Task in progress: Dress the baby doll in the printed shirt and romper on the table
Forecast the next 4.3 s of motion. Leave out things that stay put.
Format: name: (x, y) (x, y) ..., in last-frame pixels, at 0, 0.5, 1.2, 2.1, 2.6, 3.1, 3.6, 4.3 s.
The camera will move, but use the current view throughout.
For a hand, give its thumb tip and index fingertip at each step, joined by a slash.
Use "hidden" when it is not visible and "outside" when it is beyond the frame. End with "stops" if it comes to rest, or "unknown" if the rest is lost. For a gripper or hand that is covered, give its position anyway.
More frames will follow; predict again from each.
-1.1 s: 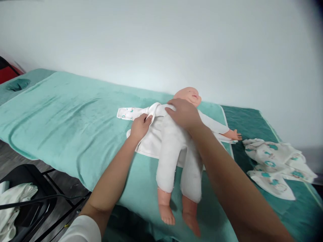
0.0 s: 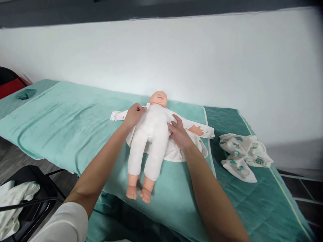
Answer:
baby doll: (153, 126) (154, 126) (154, 124) (150, 121) (150, 121) (150, 122) (152, 134) (152, 134)
white printed baby shirt: (172, 145) (146, 129) (160, 129) hidden hidden (173, 131) (159, 128) (153, 127)
left hand: (145, 107)/(141, 112) (145, 113)/(147, 112) (186, 124)/(189, 124) (175, 115)/(179, 115) (175, 116)/(176, 118) (174, 119)/(177, 115) (173, 109)/(171, 105) (136, 118)/(139, 118)
right hand: (166, 123)/(173, 114) (167, 122)/(172, 114) (210, 135)/(205, 132) unknown

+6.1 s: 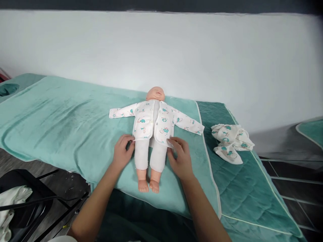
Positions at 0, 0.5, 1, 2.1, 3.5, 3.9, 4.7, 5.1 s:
baby doll: (153, 129) (153, 129) (158, 121) (158, 120) (158, 117) stops
white printed baby shirt: (154, 121) (155, 122) (159, 118) (159, 114) (160, 109) (160, 108) (159, 116) (159, 115)
left hand: (133, 142)/(135, 141) (136, 119)/(138, 121) (145, 109)/(148, 110) (122, 103)/(124, 103) (157, 124)/(155, 113) (153, 124)/(158, 117) unknown
right hand: (171, 149)/(168, 141) (178, 126)/(176, 126) (175, 115)/(174, 115) (196, 114)/(193, 110) (157, 130)/(163, 120) (167, 121)/(167, 123) (197, 121)/(198, 119) (190, 124)/(190, 121)

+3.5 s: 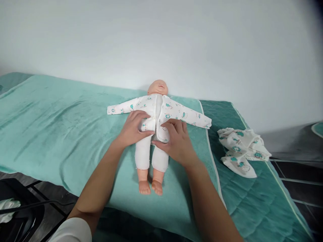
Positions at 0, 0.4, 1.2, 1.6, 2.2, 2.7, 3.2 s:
white printed romper pants: (242, 150) (242, 150) (242, 150) (242, 150) (242, 150) (242, 158) (154, 193)
right hand: (155, 139)/(160, 127) (165, 129)/(166, 130) (201, 126)/(202, 123) (193, 129)/(193, 125) (249, 152)/(249, 140) (253, 152)/(256, 154) unknown

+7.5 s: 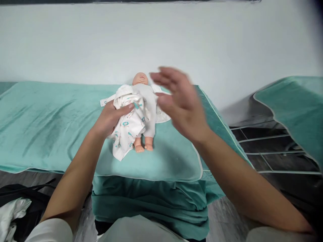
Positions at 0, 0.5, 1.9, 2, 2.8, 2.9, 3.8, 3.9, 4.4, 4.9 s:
white printed romper pants: (128, 118) (132, 117) (140, 130) (142, 139) (144, 150) (144, 150) (145, 135) (145, 132) (145, 125) (143, 129)
left hand: (136, 105)/(135, 102) (137, 118)/(136, 110) (145, 122)/(145, 118) (146, 133)/(148, 129) (148, 146)/(152, 145) (150, 146)/(153, 144) (148, 124)/(145, 124) (147, 121)/(145, 121) (144, 115)/(144, 112) (145, 116)/(140, 118)
right hand: (151, 97)/(148, 84) (137, 95)/(135, 94) (149, 121)/(144, 119) (148, 138)/(144, 136) (148, 152)/(148, 143) (148, 150)/(149, 139) (155, 122)/(158, 122) (155, 120)/(158, 120) (156, 113)/(158, 115) (155, 114)/(157, 109)

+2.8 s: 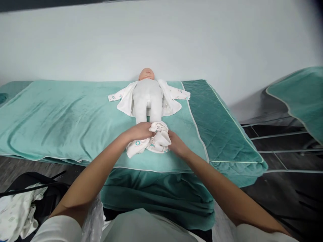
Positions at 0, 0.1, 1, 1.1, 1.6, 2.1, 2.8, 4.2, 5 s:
white printed romper pants: (151, 139) (151, 139) (152, 125) (152, 123) (152, 117) (150, 120) (148, 116) (146, 118) (149, 117)
left hand: (155, 135)/(159, 135) (157, 134)/(160, 134) (155, 114)/(152, 115) (154, 111)/(152, 111) (151, 106)/(151, 104) (152, 106)/(147, 109) (146, 100)/(146, 104) (143, 101)/(143, 104) (142, 101)/(142, 104)
right hand: (155, 140)/(154, 133) (155, 139)/(156, 130) (162, 113)/(164, 114) (161, 111)/(164, 112) (162, 105)/(165, 107) (161, 106)/(163, 101) (147, 97)/(149, 102) (143, 108)/(142, 107) (144, 108)/(142, 106)

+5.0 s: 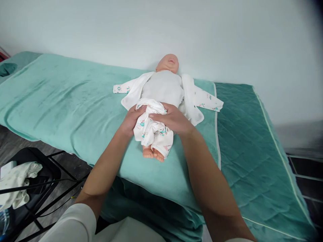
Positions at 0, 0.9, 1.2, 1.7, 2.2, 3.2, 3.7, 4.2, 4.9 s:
white printed romper pants: (152, 128) (162, 149) (161, 152) (156, 150) (156, 150) (151, 135) (153, 134) stops
left hand: (148, 106)/(149, 107) (157, 154)/(156, 151) (156, 164)/(154, 162) (141, 154)/(140, 150) (138, 153)/(137, 149) (134, 117)/(135, 113) (134, 120)/(135, 116) (140, 116)/(140, 114) (136, 114)/(136, 115)
right hand: (148, 116)/(148, 111) (157, 135)/(152, 132) (158, 136)/(153, 136) (150, 137)/(155, 136) (150, 137)/(156, 136) (147, 126)/(149, 125) (169, 111)/(172, 109) (162, 122)/(164, 122) (172, 115)/(171, 116)

